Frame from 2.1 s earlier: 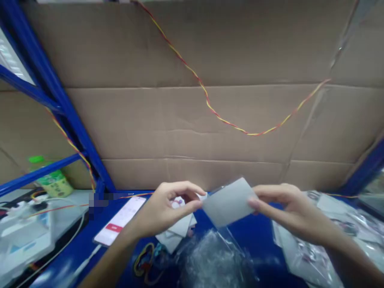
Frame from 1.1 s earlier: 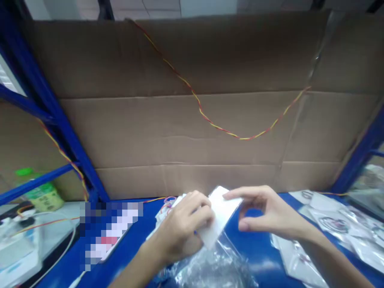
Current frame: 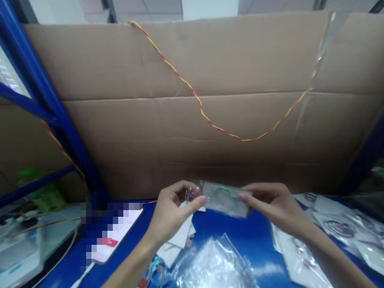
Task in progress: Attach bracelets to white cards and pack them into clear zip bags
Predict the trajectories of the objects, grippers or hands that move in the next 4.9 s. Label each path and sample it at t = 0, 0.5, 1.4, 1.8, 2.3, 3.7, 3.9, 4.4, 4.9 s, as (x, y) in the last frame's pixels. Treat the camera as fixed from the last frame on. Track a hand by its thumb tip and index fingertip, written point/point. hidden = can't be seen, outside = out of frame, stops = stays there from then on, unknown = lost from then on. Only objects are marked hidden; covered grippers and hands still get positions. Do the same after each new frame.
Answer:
white card with green bracelet: (225, 199) (226, 201) (178, 197) (172, 209) (174, 222) hidden hidden hidden hidden
clear zip bag: (224, 198) (225, 201) (229, 209) (234, 236) (222, 259) hidden hidden hidden hidden
white card with dark bracelet and red charm: (301, 259) (301, 259) (301, 259) (301, 259) hidden (301, 254) (275, 239) (239, 253) (234, 265)
clear zip bag: (301, 259) (301, 259) (301, 259) (301, 259) hidden (301, 254) (275, 239) (239, 253) (234, 265)
left hand: (207, 197)/(200, 197) (207, 202)/(207, 198) (171, 192)/(169, 187) (169, 197)/(171, 190) (178, 208)/(183, 199) (208, 229)/(208, 215) (219, 218)/(211, 194) (222, 233)/(221, 226) (226, 236)/(217, 211)
right hand: (237, 198)/(236, 202) (238, 199)/(235, 202) (237, 203)/(236, 207) (238, 224)/(242, 229) (234, 251)/(228, 246) (296, 254)/(290, 214) (263, 237)/(270, 189) (243, 238)/(239, 223) (240, 245)/(233, 225)

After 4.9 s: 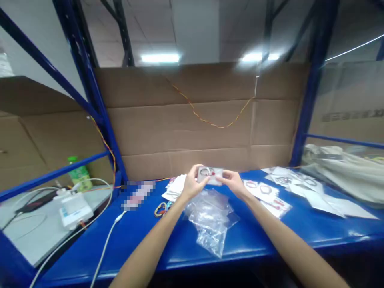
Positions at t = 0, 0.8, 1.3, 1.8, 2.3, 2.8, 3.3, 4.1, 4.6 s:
white card with dark bracelet and red charm: (210, 175) (207, 179) (211, 174) (212, 174) (211, 174) (209, 175) (206, 174) (182, 180) (181, 183)
clear zip bag: (210, 175) (207, 179) (210, 174) (211, 174) (210, 174) (209, 175) (209, 174) (219, 174) (217, 180)
left hand: (210, 177)/(205, 168) (210, 181)/(206, 178) (205, 175)/(195, 177) (198, 167)/(200, 172) (196, 168)/(199, 173) (199, 170)/(201, 173) (195, 168)/(197, 171) (175, 171)/(171, 170) (175, 171)/(171, 169)
right hand: (216, 178)/(214, 175) (213, 181)/(211, 176) (216, 177)/(215, 174) (217, 176)/(217, 173) (217, 177)/(215, 172) (217, 177)/(215, 173) (218, 175)/(217, 173) (224, 170)/(223, 169) unknown

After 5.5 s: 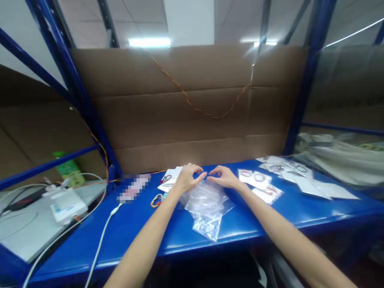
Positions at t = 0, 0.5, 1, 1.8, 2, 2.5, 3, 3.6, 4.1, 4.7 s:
white card with pink bracelet: (246, 175) hidden hidden (212, 164) (211, 166) (203, 162) (201, 165) (200, 171) (202, 164) (203, 164)
clear zip bag: (246, 175) hidden hidden (212, 164) (211, 166) (203, 162) (201, 165) (200, 171) (202, 164) (203, 164)
left hand: (205, 174)/(203, 174) (202, 170)/(200, 178) (196, 165)/(195, 171) (194, 172)/(203, 163) (194, 172)/(204, 167) (193, 170)/(196, 168) (200, 174)/(197, 159) (198, 175)/(196, 177) (197, 168)/(192, 168) (196, 167)/(193, 169)
right hand: (209, 177)/(210, 175) (230, 175)/(232, 171) (228, 177)/(230, 173) (212, 162)/(213, 152) (211, 164)/(213, 152) (211, 162)/(209, 159) (209, 163)/(210, 166) (206, 170)/(206, 170) (209, 165)/(209, 165) (210, 163)/(212, 165)

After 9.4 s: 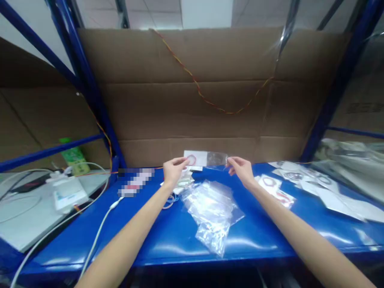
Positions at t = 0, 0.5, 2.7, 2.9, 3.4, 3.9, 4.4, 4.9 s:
white card with pink bracelet: (196, 158) (185, 166) (190, 176) (190, 176) (190, 176) (190, 176) hidden hidden
white card with thin reddish bracelet: (269, 183) (269, 183) (267, 181) (261, 175) (249, 160) (244, 169) (237, 163) (221, 171)
clear zip bag: (269, 183) (269, 183) (267, 181) (261, 175) (249, 160) (244, 169) (237, 163) (221, 171)
left hand: (190, 160)/(187, 159) (175, 163)/(176, 159) (183, 165)/(180, 171) (185, 166)/(182, 172) (186, 166)/(183, 173) (188, 165)/(184, 174) (194, 167)/(189, 174) (207, 177)/(217, 175)
right hand: (228, 158)/(227, 162) (228, 158)/(227, 162) (253, 175)/(254, 171) unknown

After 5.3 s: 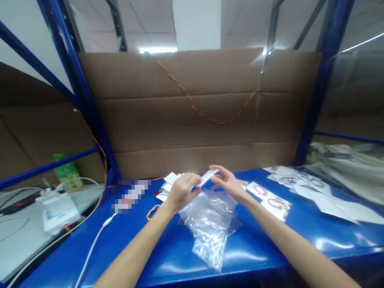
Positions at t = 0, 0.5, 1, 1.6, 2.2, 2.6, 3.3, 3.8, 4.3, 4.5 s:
white card with thin reddish bracelet: (207, 177) (205, 178) (206, 172) (208, 173) (196, 167) (183, 167) (175, 181) (177, 187) (175, 183) (175, 183)
clear zip bag: (207, 177) (205, 178) (206, 172) (208, 173) (211, 169) (208, 169) (210, 171) (210, 171) (210, 186) (210, 193)
left hand: (197, 184)/(200, 183) (197, 180)/(193, 186) (197, 179)/(199, 176) (200, 178)/(200, 175) (187, 167)/(186, 165) (177, 165)/(173, 161) (171, 177)/(171, 171) (174, 183)/(174, 184) (165, 179)/(164, 185) (160, 189)/(159, 192)
right hand: (210, 177)/(209, 167) (214, 175)/(213, 173) (216, 172)/(216, 173) (216, 172)/(216, 172) (219, 168)/(219, 168) stops

